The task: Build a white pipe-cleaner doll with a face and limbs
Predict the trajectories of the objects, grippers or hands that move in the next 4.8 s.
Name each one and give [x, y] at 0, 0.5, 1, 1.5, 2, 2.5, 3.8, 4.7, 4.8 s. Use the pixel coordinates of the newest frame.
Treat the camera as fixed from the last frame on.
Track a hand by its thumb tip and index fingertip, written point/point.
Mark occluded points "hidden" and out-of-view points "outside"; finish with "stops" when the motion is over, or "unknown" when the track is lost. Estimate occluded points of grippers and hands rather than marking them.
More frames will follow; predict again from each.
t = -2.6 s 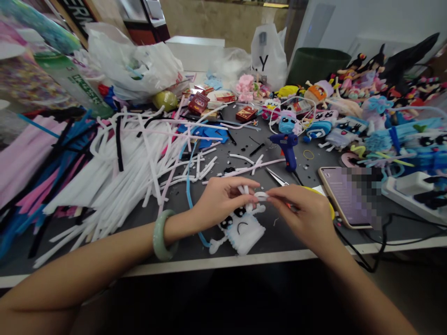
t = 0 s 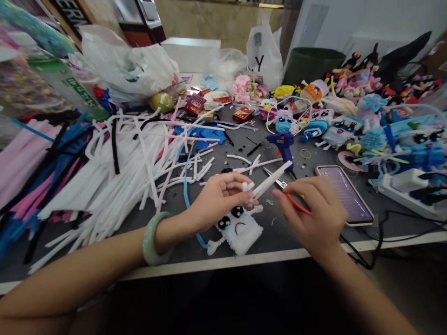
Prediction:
small white pipe-cleaner limb: [248, 189] [248, 192] [247, 193] [249, 195] [247, 191] [241, 191] [240, 191] [240, 196] [240, 198]
folded white pipe cleaner: [269, 182] [271, 184] [269, 188] [265, 192] [266, 195] [265, 195] [263, 196] [265, 201] [265, 203]
left hand: [258, 195]/[253, 186] [262, 203]/[258, 197] [263, 205]/[258, 201] [262, 205]/[258, 201] [261, 202]/[261, 201] [257, 193]/[260, 199] [262, 205]/[257, 202] [263, 215]/[257, 210] [263, 217]/[257, 214]
right hand: [276, 193]/[280, 193] [261, 199]/[260, 200] [261, 199]/[264, 191] [259, 199]/[261, 200] [261, 200]/[265, 199] [259, 199]/[263, 199] [257, 202]/[260, 201] [257, 206]/[258, 205] [256, 208]/[258, 207]

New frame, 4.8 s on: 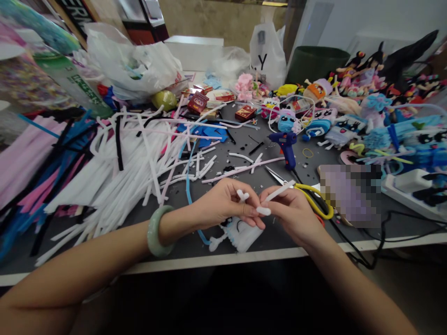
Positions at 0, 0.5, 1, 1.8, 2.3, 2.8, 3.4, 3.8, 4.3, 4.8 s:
small white pipe-cleaner limb: [242, 195] [243, 198] [242, 195] [244, 196] [241, 187] [249, 189] [252, 197] [246, 196] [247, 217] [253, 222]
folded white pipe cleaner: [267, 201] [264, 202] [261, 198] [264, 195] [265, 193] [268, 193] [271, 191] [271, 191] [272, 190] [276, 191]
left hand: [265, 214]/[260, 211] [264, 215]/[260, 212] [258, 205]/[260, 204] [262, 204]/[255, 198] [264, 194]/[259, 197] [247, 204]/[261, 195] [262, 203]/[261, 195] [263, 205]/[262, 205] [265, 202]/[259, 205] [268, 205]/[259, 209]
right hand: [258, 205]/[260, 204] [258, 205]/[258, 202] [261, 201]/[258, 201] [258, 199]/[259, 200] [259, 197]/[259, 200] [263, 194]/[264, 198] [266, 193]/[270, 196] [266, 193]/[271, 198] [264, 193]/[268, 197] [263, 198]/[265, 200]

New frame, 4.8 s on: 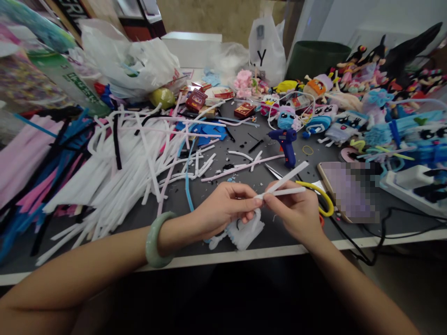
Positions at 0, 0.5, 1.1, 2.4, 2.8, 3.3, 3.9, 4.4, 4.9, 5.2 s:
small white pipe-cleaner limb: [253, 220] [254, 219] [257, 217] [255, 215] [262, 199] [257, 205] [264, 205] [261, 204] [258, 203] [256, 203]
folded white pipe cleaner: [276, 189] [277, 189] [278, 188] [278, 204] [292, 192] [290, 190] [284, 195] [281, 202] [275, 194] [269, 187]
left hand: [267, 203]/[259, 207] [267, 202]/[261, 206] [268, 205]/[263, 207] [265, 203]/[266, 203] [265, 202]/[263, 194] [261, 193]/[257, 191] [262, 200]/[250, 197] [265, 205]/[253, 198] [263, 198]/[261, 192] [263, 196]/[259, 192]
right hand: [263, 196]/[264, 198] [264, 195]/[265, 198] [266, 195]/[267, 195] [268, 197]/[267, 198] [278, 189]/[278, 191] [274, 192]/[274, 190] [267, 193]/[270, 193] [264, 197]/[268, 200] [263, 199]/[264, 193] [263, 199]/[262, 180]

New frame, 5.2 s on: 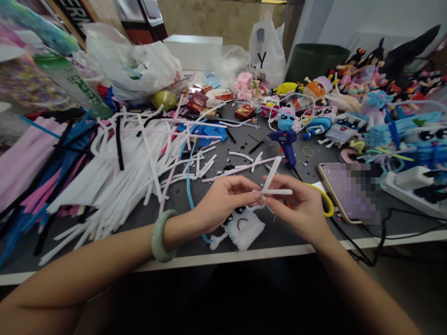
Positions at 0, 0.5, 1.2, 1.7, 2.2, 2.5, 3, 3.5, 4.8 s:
small white pipe-cleaner limb: [257, 203] [267, 202] hidden hidden hidden hidden hidden hidden [240, 188]
folded white pipe cleaner: [270, 187] [279, 192] [276, 192] [276, 194] [274, 196] [272, 193] [268, 191] [266, 193] [247, 168]
left hand: [263, 197]/[260, 192] [262, 193]/[257, 190] [259, 187]/[251, 185] [259, 191]/[252, 189] [265, 208]/[258, 205] [266, 207]/[258, 205] [268, 208]/[256, 206] [262, 211]/[260, 210] [253, 185]/[246, 189]
right hand: [264, 199]/[262, 181] [268, 198]/[272, 192] [263, 195]/[266, 189] [263, 196]/[266, 190] [262, 202]/[258, 197] [260, 203]/[260, 193] [262, 201]/[264, 188] [261, 200]/[264, 195] [298, 205]/[306, 201]

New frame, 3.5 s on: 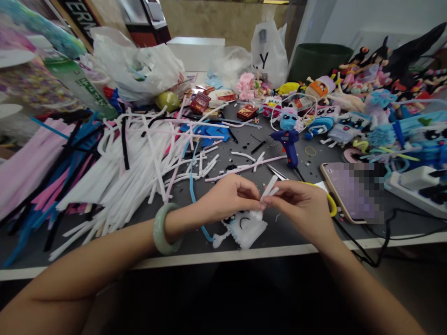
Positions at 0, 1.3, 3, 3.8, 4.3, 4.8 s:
small white pipe-cleaner limb: hidden [243, 187] [238, 187] [236, 185] [235, 186] [234, 191]
folded white pipe cleaner: [269, 192] [249, 167] [245, 168] [241, 172] [241, 173] [242, 177]
red and yellow scissors: [298, 189] [296, 190] [285, 190] [281, 190] stops
left hand: [265, 210]/[263, 209] [256, 184]/[249, 188] [248, 182]/[241, 187] [245, 180]/[238, 184] [245, 181]/[237, 184] [245, 186]/[237, 188]
right hand: [263, 199]/[266, 194] [300, 205]/[309, 201] [280, 211]/[282, 191] [275, 203]/[281, 196] [275, 208]/[282, 194] [274, 213]/[277, 191]

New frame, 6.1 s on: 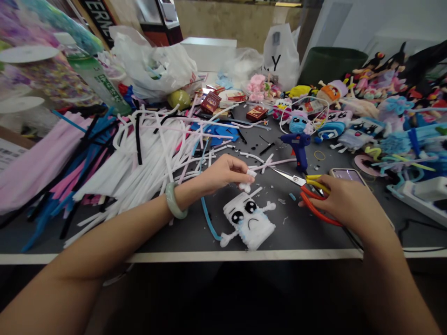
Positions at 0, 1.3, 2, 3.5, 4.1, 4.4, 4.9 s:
small white pipe-cleaner limb: [245, 187] [248, 190] [264, 206] [266, 207] [262, 205] [259, 205] [257, 195]
folded white pipe cleaner: [251, 174] [254, 178] [269, 195] [269, 193] [266, 190] [265, 190] [264, 184]
left hand: [255, 181]/[248, 185] [258, 186]/[256, 187] [271, 203]/[272, 201] [277, 204]/[273, 205] [277, 203]/[271, 205] [277, 200]/[272, 205] [272, 191]/[269, 192]
right hand: [302, 198]/[314, 188] [311, 201]/[318, 201] [275, 198]/[273, 196] [276, 194]/[276, 199] [273, 191]/[273, 197] [272, 192]/[270, 198] [300, 169]/[314, 170]

